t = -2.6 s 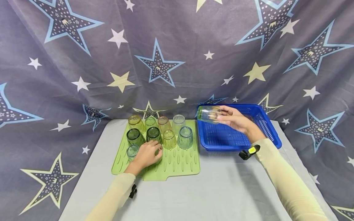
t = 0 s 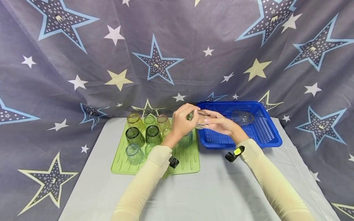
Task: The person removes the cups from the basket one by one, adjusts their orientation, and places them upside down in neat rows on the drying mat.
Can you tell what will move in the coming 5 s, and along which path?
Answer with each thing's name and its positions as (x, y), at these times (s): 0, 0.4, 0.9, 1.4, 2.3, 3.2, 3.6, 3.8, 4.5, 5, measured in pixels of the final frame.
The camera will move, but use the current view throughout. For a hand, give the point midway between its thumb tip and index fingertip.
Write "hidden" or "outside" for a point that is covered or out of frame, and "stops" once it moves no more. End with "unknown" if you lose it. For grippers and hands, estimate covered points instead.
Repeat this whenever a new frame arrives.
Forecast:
clear green-tinted cup: (196, 118) (195, 120) (190, 122) (179, 130) (172, 146) hidden hidden hidden hidden hidden
clear cup with amber base: (243, 118) (243, 118) (243, 118) (243, 118) (243, 118) (241, 116) (241, 116) (241, 116) (238, 117) (236, 120)
left hand: (193, 109) (192, 111) (186, 115) (177, 124) (175, 140) (173, 147) stops
right hand: (196, 116) (193, 117) (199, 109) (213, 101) (230, 110) (234, 115) (236, 116) (236, 117) (231, 117) (229, 120)

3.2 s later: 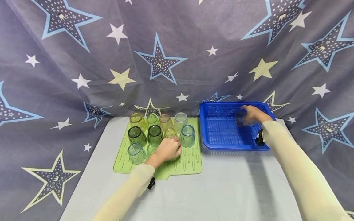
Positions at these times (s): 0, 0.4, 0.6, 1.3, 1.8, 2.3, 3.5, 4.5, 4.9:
clear cup with amber base: (246, 118) (245, 118) (245, 118) (242, 119) (240, 122) (238, 123) (247, 125) stops
right hand: (238, 116) (240, 117) (240, 117) (234, 118) (233, 121) (230, 122) (240, 121) stops

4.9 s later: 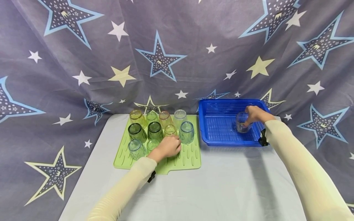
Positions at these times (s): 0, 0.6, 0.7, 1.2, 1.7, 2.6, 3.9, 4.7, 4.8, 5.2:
clear cup with amber base: (243, 122) (243, 122) (242, 122) (236, 115) (233, 107) (212, 109) (208, 112) (205, 114) (205, 115) (201, 123)
left hand: (175, 146) (174, 146) (174, 146) (174, 146) (175, 145) (188, 119) (204, 105) (201, 107) (200, 108) (199, 114)
right hand: (240, 118) (241, 119) (240, 119) (237, 112) (236, 107) (217, 109) (209, 114) (206, 115) (206, 115) (211, 110)

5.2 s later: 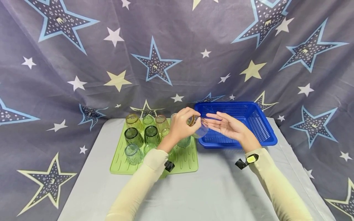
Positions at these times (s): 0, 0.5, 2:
clear cup with amber base: (197, 126) (192, 139) (187, 156)
left hand: (195, 117) (192, 131) (189, 152)
right hand: (206, 113) (215, 109) (263, 127)

